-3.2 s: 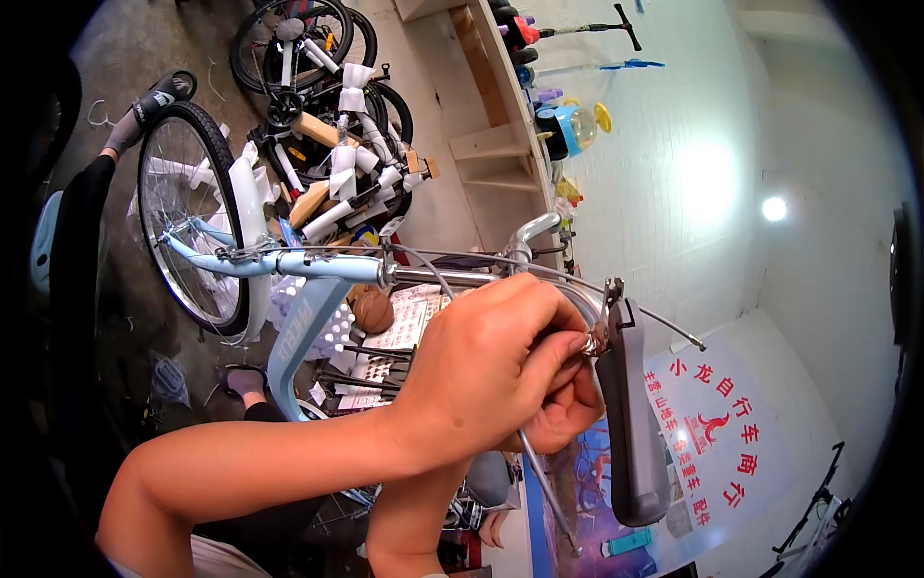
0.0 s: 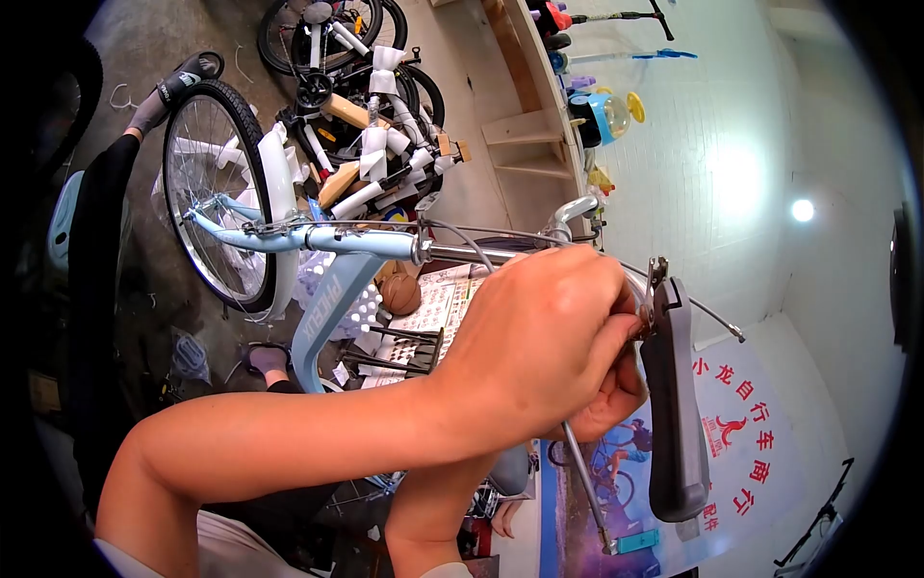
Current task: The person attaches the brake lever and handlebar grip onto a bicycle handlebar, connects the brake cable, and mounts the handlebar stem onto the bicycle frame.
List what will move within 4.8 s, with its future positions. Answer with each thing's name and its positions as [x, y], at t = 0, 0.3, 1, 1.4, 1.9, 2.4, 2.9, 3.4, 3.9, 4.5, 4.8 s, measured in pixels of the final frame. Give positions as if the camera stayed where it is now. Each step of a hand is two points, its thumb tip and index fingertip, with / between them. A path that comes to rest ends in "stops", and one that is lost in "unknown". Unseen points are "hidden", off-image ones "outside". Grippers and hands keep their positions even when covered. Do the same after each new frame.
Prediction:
light blue bicycle with chrome handlebar: [364, 253] [364, 254] [364, 254] [364, 252] [364, 252] [364, 254] [365, 254] [356, 287] stops
left hand: [615, 324]/[609, 306] [613, 329]/[610, 307] [616, 324]/[603, 308] [619, 324]/[598, 313] [616, 319]/[593, 304] [611, 318]/[609, 296] [618, 324]/[611, 306] [261, 321]/[253, 316] [174, 287]/[170, 284] [172, 209]/[169, 209] [171, 196]/[167, 199]

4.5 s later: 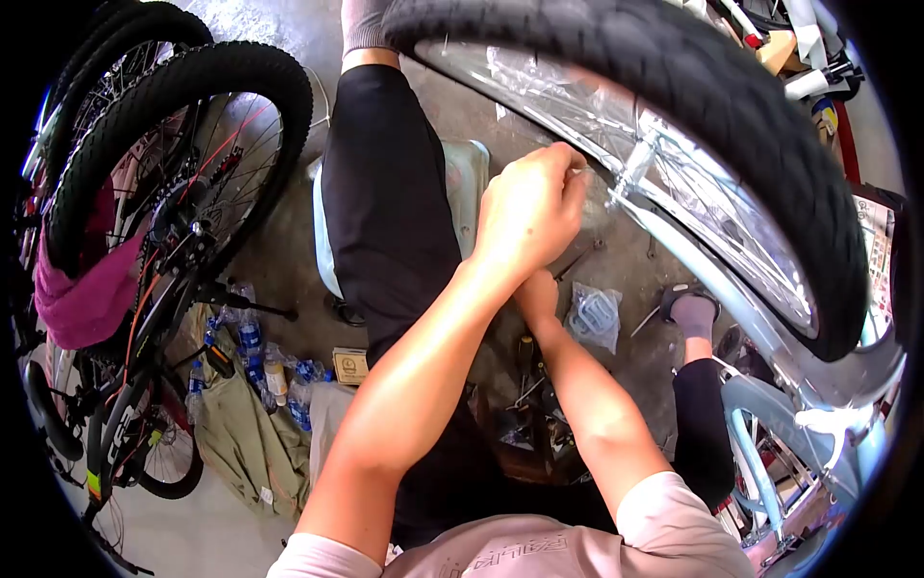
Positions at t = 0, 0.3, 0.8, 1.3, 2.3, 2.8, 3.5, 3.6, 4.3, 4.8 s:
gray brake lever with metal clamp: hidden hidden hidden hidden hidden hidden hidden hidden [588, 323] [623, 359]
small clear plastic bag: [593, 315] [593, 315] [593, 315] [593, 315] [593, 315] [593, 315] [592, 312] [593, 308] [540, 298] [540, 298]
small metal clamp bolt and nut: hidden hidden hidden [638, 364] [680, 532] [572, 386] [568, 325] stops
left hand: [583, 185]/[571, 177] [574, 166]/[560, 161] [580, 172]/[565, 169] [636, 297]/[645, 280] [691, 527]/[682, 523] [581, 368]/[575, 368] [580, 301]/[573, 311] [582, 305]/[575, 314] stops
right hand: [510, 278]/[521, 265] [522, 268]/[526, 262] [542, 243]/[551, 241] [645, 361]/[642, 349] [682, 541]/[686, 530] [639, 409]/[634, 399] [604, 326]/[596, 334] [609, 322]/[601, 331] [574, 332]/[583, 336] [605, 357]/[618, 353]

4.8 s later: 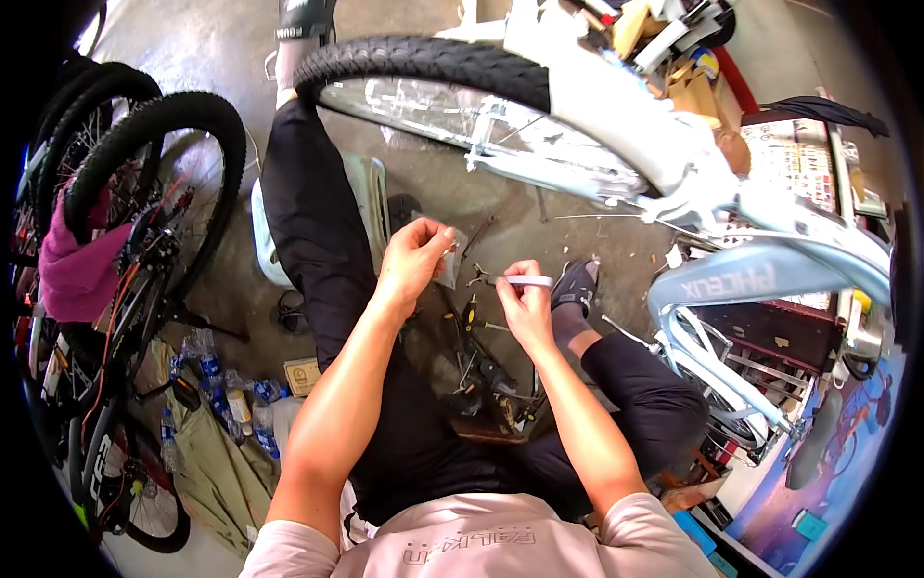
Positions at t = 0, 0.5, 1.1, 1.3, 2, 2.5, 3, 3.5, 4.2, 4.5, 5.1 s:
light blue bicycle with chrome handlebar: [765, 260] [765, 260] [849, 338] [870, 366] hidden [872, 423] [768, 423] hidden hidden hidden hidden
gray brake lever with metal clamp: [517, 280] [664, 401] hidden hidden hidden hidden hidden hidden hidden hidden hidden
small metal clamp bolt and nut: [450, 247] [522, 319] hidden hidden hidden hidden hidden hidden hidden hidden hidden
left hand: [452, 231]/[451, 242] [523, 290]/[530, 300] unknown
right hand: [500, 282]/[510, 277] [721, 358]/[703, 361] unknown

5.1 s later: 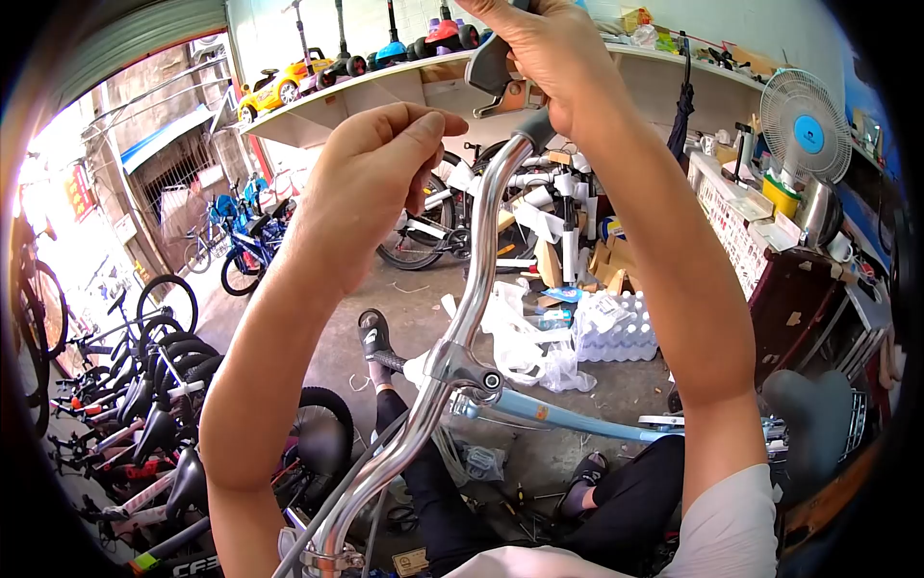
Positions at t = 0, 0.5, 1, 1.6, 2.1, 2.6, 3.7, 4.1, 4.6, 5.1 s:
gray brake lever with metal clamp: [492, 61] [419, 77] [348, 100] [362, 87] [381, 76] [368, 73] [499, 128] [495, 147] [497, 149] [499, 138]
left hand: [438, 118]/[459, 132] [418, 85]/[420, 128] [357, 115]/[376, 143] [371, 109]/[397, 129] [381, 99]/[412, 116] [372, 96]/[399, 133] [486, 123]/[493, 139] [490, 132]/[503, 152] [497, 140]/[511, 156] [499, 129]/[506, 143]
right hand: outside/[482, 27] [353, 50]/[410, 77] [366, 145]/[390, 140] [384, 156]/[412, 149] [412, 147]/[438, 131] [476, 99]/[488, 112] [546, 156]/[557, 176] [545, 154]/[569, 177] [542, 155]/[571, 182] [543, 165]/[553, 203]

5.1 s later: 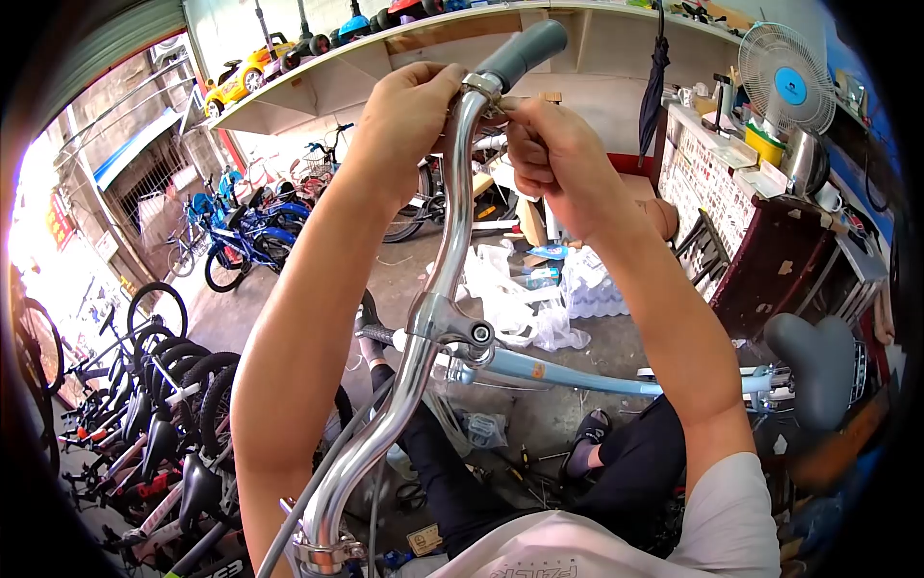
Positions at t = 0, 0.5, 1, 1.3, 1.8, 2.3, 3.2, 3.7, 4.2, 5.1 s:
gray brake lever with metal clamp: [465, 81] [486, 60] [482, 59] [449, 77] [452, 73] [453, 68] [450, 73] [452, 73] [456, 69] hidden
left hand: [465, 73]/[473, 88] [458, 67]/[466, 70] [449, 65]/[453, 68] [420, 92]/[443, 121] [450, 95]/[479, 119] [448, 90]/[471, 119] [485, 175]/[488, 193] [481, 201]/[470, 185] [501, 172]/[493, 158] [453, 109]/[470, 109]
right hand: [514, 103]/[529, 142] [511, 108]/[500, 144] [509, 106]/[503, 135] [507, 117]/[496, 134] [518, 114]/[504, 132] [515, 116]/[501, 128] [513, 110]/[483, 122] [513, 105]/[485, 120] [511, 104]/[488, 118] [511, 104]/[488, 110]

